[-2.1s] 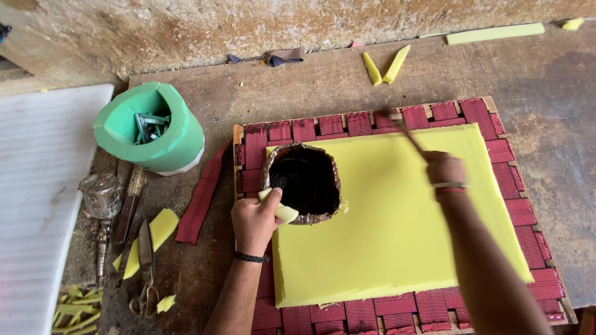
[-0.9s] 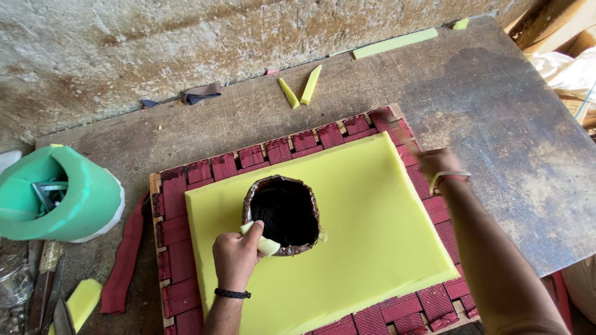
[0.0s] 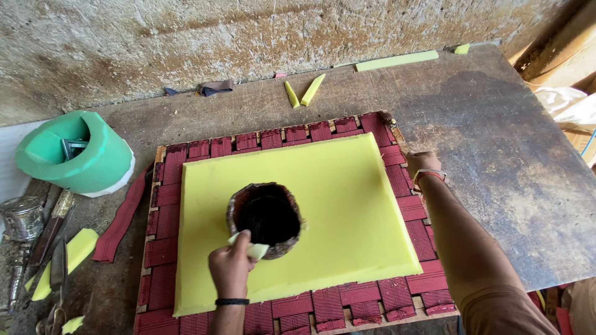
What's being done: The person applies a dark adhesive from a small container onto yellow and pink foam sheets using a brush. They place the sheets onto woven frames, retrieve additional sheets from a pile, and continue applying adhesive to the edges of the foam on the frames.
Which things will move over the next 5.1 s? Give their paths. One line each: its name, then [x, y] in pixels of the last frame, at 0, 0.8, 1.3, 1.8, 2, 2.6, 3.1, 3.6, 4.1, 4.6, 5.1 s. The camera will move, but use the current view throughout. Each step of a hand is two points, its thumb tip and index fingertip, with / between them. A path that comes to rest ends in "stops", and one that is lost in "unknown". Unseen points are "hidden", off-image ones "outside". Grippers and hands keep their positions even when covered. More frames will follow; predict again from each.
small pot of dark adhesive: [264, 220] [233, 228] [163, 249] [117, 272] [108, 279] [82, 304] [88, 275] [115, 284] [130, 295] [112, 271] [96, 275]
wooden-handled glue brush: [399, 138] [355, 146] [219, 155] [200, 229] [195, 203] [183, 222] [190, 250] outside outside outside [178, 314]
left hand: [245, 233]/[249, 248] [214, 250]/[220, 262] [138, 273]/[150, 291] [89, 295]/[102, 302] [80, 303]/[91, 308] [49, 324]/outside [58, 285]/[59, 306] [100, 281]/[91, 293] [113, 288]/[102, 306] [86, 272]/[83, 290] [70, 276]/[69, 295]
right hand: [406, 150]/[409, 161] [370, 160]/[369, 162] [233, 161]/[241, 163] [224, 232]/[225, 234] [220, 218]/[226, 207] [197, 251]/[197, 249] [193, 296]/[194, 281] outside outside outside outside

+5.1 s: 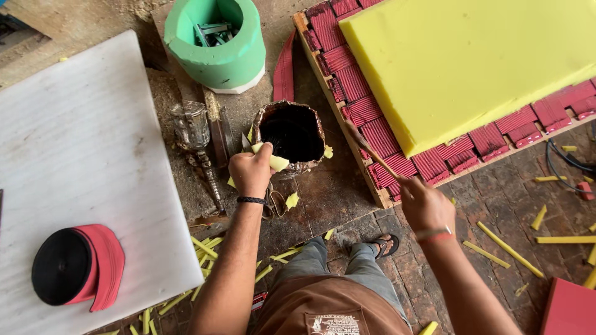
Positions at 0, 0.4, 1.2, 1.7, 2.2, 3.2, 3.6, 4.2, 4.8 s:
small pot of dark adhesive: [290, 137] [291, 134] [296, 133] [294, 134] [293, 139] [334, 155] [345, 162] [359, 160] [352, 174]
wooden-handled glue brush: [373, 154] [373, 155] [364, 92] [370, 114] [367, 135] [415, 205] [421, 197] [441, 218] [423, 219]
left hand: [267, 143]/[271, 162] [268, 139]/[272, 159] [274, 138]/[276, 157] [272, 139]/[275, 158] [270, 144]/[271, 163] [315, 151]/[306, 168] [327, 157]/[315, 176] [339, 156]/[329, 173] [326, 175]/[320, 197]
right hand: [399, 184]/[397, 178] [393, 181]/[392, 175] [389, 117]/[379, 111] [399, 141]/[390, 138] [393, 159]/[385, 152] [452, 251]/[454, 243] [458, 228]/[453, 227] [474, 263]/[474, 256] [446, 248]/[451, 252]

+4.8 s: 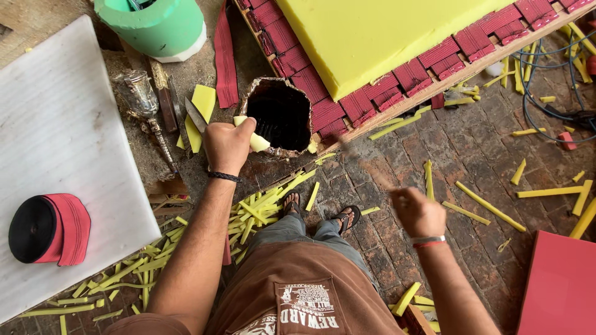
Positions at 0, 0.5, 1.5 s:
small pot of dark adhesive: [277, 116] [262, 113] [250, 112]
wooden-handled glue brush: [370, 166] [344, 158] [348, 159]
left hand: [250, 118]/[248, 141] [237, 118]/[236, 139] [226, 115]/[224, 135]
right hand: [392, 191]/[399, 195] [375, 187]/[379, 187] [365, 184]/[370, 184]

